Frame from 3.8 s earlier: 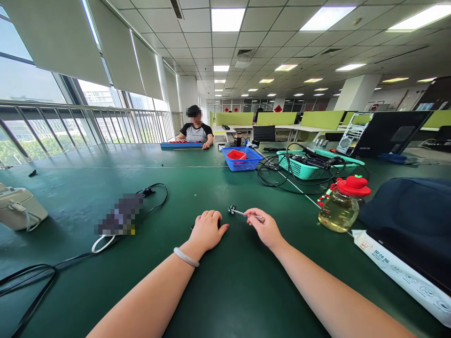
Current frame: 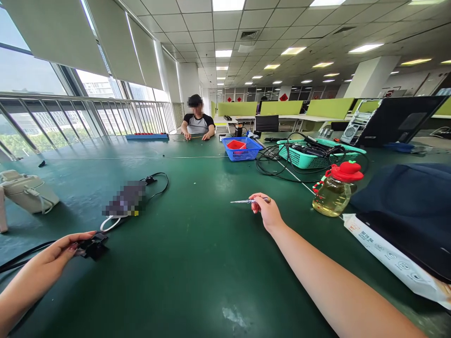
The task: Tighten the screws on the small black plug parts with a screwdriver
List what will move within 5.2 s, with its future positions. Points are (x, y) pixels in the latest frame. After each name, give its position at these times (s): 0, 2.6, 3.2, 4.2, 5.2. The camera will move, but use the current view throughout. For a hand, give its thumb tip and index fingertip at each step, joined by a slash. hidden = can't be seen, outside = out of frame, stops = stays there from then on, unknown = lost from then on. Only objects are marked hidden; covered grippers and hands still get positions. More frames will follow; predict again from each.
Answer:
cluster of black plug parts: (94, 247) hidden (106, 246) (112, 240) (226, 208)
right hand: (253, 197)/(250, 200) (250, 197)/(248, 200) (251, 197)/(248, 201) (250, 196)/(247, 201) (246, 201)/(244, 210)

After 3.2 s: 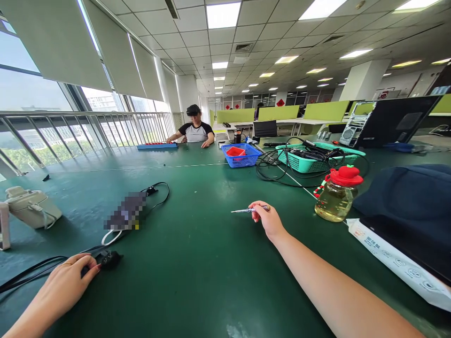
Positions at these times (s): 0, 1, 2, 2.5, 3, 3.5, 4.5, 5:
small silver screwdriver: (251, 210) (251, 210) (250, 217) (240, 227) (234, 241) (243, 220) (239, 233) (248, 219)
cluster of black plug parts: (108, 260) (113, 254) (228, 217) stops
left hand: (97, 262)/(93, 269) (112, 255)/(119, 245) (227, 218)/(230, 197) (228, 222)/(230, 212) stops
right hand: (252, 205)/(249, 209) (252, 205)/(249, 209) (247, 210)/(245, 219) (237, 225)/(234, 231) (228, 242)/(231, 244) (236, 215)/(237, 224) (231, 228)/(234, 236) (240, 212)/(242, 224)

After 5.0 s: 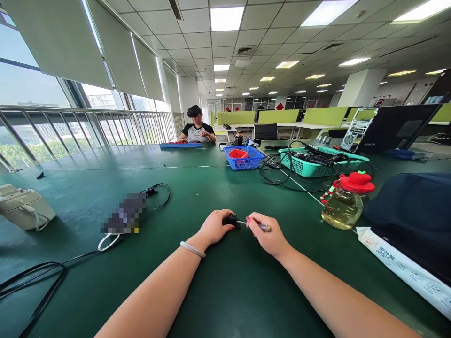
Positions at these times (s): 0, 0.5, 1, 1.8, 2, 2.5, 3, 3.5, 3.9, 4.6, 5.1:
small silver screwdriver: (256, 224) (258, 215) (258, 215) (258, 213) (261, 213) (245, 235) (246, 240) (246, 237) (247, 236) (258, 215) (258, 214)
right hand: (248, 218)/(249, 230) (257, 204)/(256, 214) (259, 204)/(257, 212) (261, 202)/(258, 210) (263, 203)/(260, 213) (243, 235)/(238, 238) (242, 235)/(239, 239) (243, 234)/(239, 238) (244, 233)/(240, 237) (257, 210)/(255, 215) (257, 204)/(254, 210)

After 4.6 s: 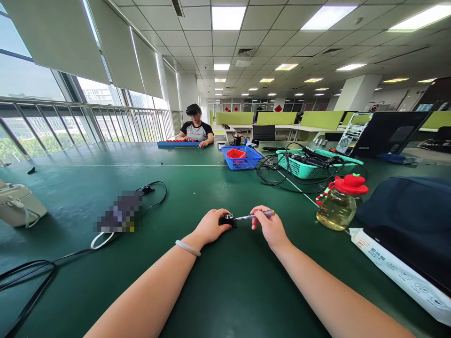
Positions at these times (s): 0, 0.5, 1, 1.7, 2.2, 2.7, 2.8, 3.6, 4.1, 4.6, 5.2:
small silver screwdriver: (254, 215) (255, 215) (254, 214) (254, 221) (247, 234) (235, 247) (235, 247) (239, 244) (242, 233) (255, 219) (254, 216)
right hand: (253, 210)/(251, 215) (254, 204)/(251, 210) (253, 205)/(249, 215) (247, 212)/(249, 223) (239, 231)/(241, 237) (230, 252)/(235, 250) (229, 250)/(235, 250) (232, 240)/(236, 246) (235, 230)/(237, 236) (245, 214)/(246, 222) (250, 208)/(247, 217)

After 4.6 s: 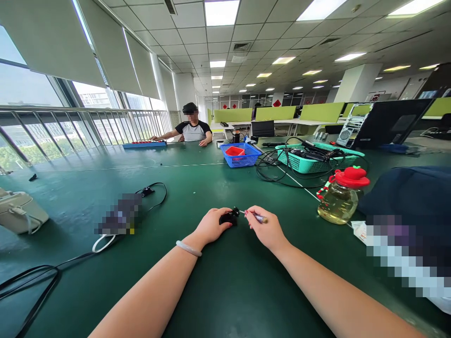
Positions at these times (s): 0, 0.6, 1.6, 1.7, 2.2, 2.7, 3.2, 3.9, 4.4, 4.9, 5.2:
small silver screwdriver: (254, 216) (254, 214) (255, 212) (254, 213) (248, 216) (250, 212) (242, 221) (245, 215) (256, 203) (253, 206) (252, 207)
left hand: (230, 224)/(233, 211) (231, 226)/(233, 215) (233, 229)/(233, 213) (233, 229)/(234, 213) (233, 229)/(233, 214) (233, 230)/(233, 214) (234, 230)/(234, 216) (234, 229)/(234, 215) (224, 213)/(229, 202) (229, 217)/(230, 215) (232, 225)/(233, 220)
right hand: (245, 211)/(246, 220) (249, 205)/(247, 215) (251, 204)/(253, 212) (248, 207)/(251, 214) (243, 215)/(243, 216) (246, 212)/(248, 199) (244, 222)/(237, 215) (248, 214)/(244, 212) (259, 204)/(259, 201) (256, 204)/(256, 204) (255, 204)/(255, 204)

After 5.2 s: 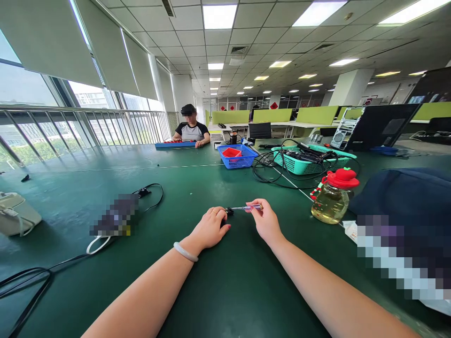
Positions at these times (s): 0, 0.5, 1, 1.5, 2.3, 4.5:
small silver screwdriver: (247, 207) (258, 206) (257, 207) (254, 209) stops
cluster of black plug parts: (224, 221) (226, 226) (208, 237) (110, 259) (83, 281) (95, 275)
left hand: (228, 225)/(228, 221) (231, 228)/(233, 223) (210, 236)/(211, 235) (110, 262)/(113, 256) (72, 270)/(91, 264) (71, 302)/(83, 291)
right hand: (250, 205)/(251, 205) (265, 201)/(268, 199) (264, 202)/(266, 200) (260, 203)/(261, 200) stops

